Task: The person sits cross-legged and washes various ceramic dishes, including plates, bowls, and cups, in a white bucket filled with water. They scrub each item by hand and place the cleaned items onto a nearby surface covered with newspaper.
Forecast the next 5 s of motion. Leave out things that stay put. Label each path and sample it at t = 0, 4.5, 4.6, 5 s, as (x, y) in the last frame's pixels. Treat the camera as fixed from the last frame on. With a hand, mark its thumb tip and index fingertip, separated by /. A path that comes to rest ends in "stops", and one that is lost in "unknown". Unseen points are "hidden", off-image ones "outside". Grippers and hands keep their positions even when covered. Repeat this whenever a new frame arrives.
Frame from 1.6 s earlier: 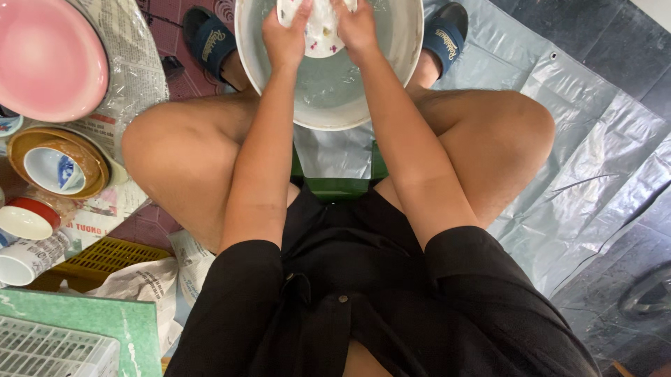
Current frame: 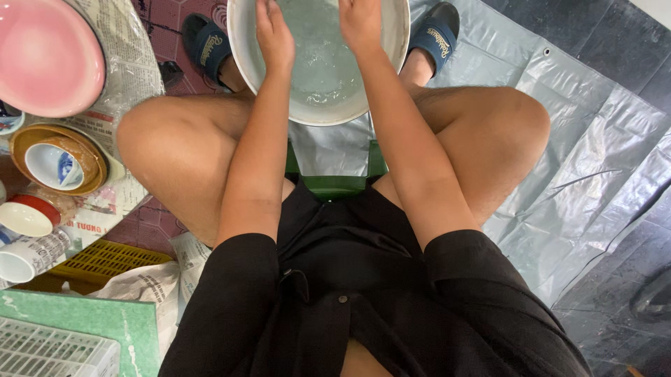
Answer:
right hand: outside/(353, 2) (207, 44)/outside (182, 55)/outside (133, 68)/(102, 11)

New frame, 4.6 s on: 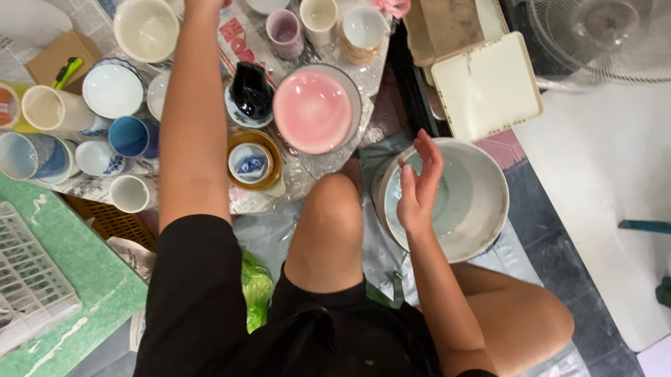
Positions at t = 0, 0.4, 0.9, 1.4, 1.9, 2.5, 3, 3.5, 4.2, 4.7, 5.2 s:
pink ceramic plate: (312, 111) (312, 111) (312, 111) (312, 111) (312, 111) (317, 98) (489, 166) (449, 174) (409, 166) stops
left hand: outside/(250, 1) outside unknown
right hand: (406, 166)/(425, 139) (369, 151)/(385, 120) (407, 157)/(425, 130) (437, 199)/(457, 176) (427, 197)/(453, 172) (437, 198)/(462, 174) (527, 196)/(487, 165) (459, 176)/(467, 168) (420, 161)/(426, 167) stops

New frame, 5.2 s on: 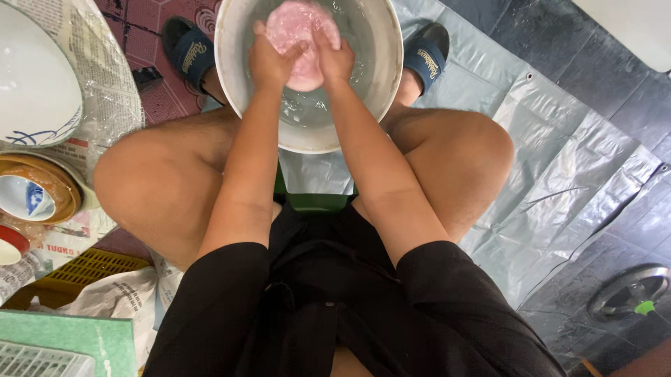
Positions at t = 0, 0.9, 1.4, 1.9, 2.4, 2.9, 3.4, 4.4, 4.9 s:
left hand: (297, 42)/(265, 25) (287, 27)/(257, 14) (297, 37)/(280, 8) (294, 41)/(266, 27) (292, 43)/(277, 28) (271, 21)/(261, 8) (303, 45)/(292, 17) (305, 69)/(264, 50) (290, 40)/(259, 37)
right hand: (315, 35)/(328, 34) (313, 33)/(324, 25) (336, 24)/(339, 31) (322, 35)/(332, 41) (324, 39)/(334, 39) (327, 19)/(326, 23) (320, 26)/(305, 29) (317, 19)/(334, 13) (319, 15)/(330, 0)

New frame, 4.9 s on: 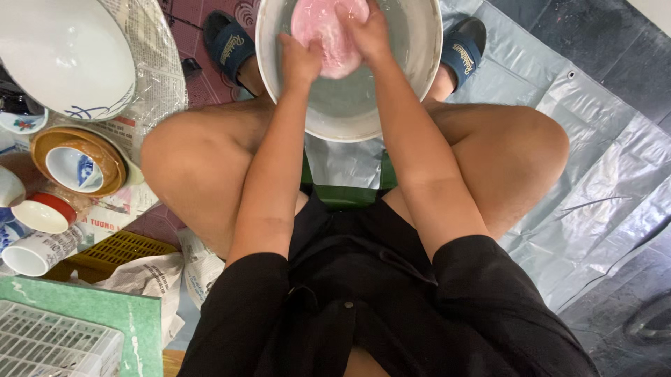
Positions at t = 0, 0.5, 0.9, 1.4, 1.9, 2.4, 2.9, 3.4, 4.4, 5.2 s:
pink ceramic plate: (329, 32) (334, 25) (330, 27) (335, 31) (337, 35) (339, 39) (336, 34) (343, 31) hidden (333, 36)
left hand: (316, 37)/(287, 35) (321, 32)/(303, 13) (308, 13)/(304, 8) (307, 14)/(303, 13) (290, 12)/outside (309, 17)/(303, 8) (313, 24)/(293, 13) (333, 35)/(321, 16) (304, 13)/(299, 6) (307, 16)/(294, 10)
right hand: (345, 12)/outside (350, 15)/(354, 6) (351, 16)/(348, 9) (355, 16)/(353, 9) (350, 13)/(359, 11) (354, 25)/(358, 32) (356, 18)/(357, 26) (354, 23)/(358, 17) unknown

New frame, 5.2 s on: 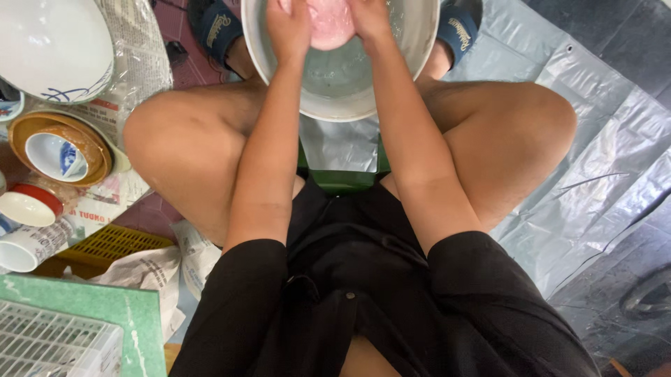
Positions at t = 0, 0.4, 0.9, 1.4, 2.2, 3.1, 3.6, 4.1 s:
pink ceramic plate: (328, 17) (329, 12) (331, 9) outside (331, 12) (333, 7) outside outside
left hand: outside (311, 2)/outside outside outside outside (319, 2)/outside outside outside
right hand: outside outside outside outside (332, 13)/(347, 11) outside outside outside

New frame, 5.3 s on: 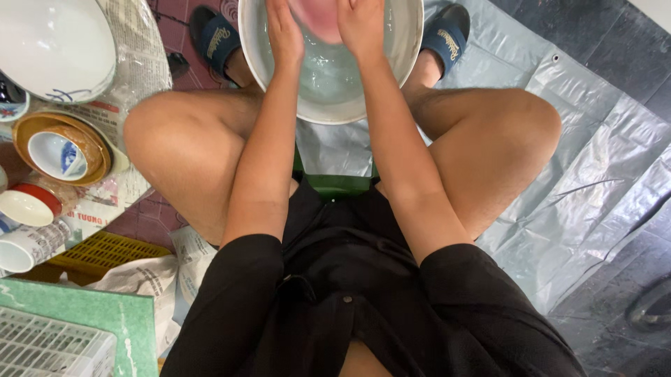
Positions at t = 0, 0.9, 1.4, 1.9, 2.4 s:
pink ceramic plate: (318, 15) (327, 20) (330, 6) (332, 18) (318, 35)
left hand: outside outside/(310, 5) outside (309, 2)/outside (304, 22)/(296, 17)
right hand: outside outside/(354, 1) outside outside outside

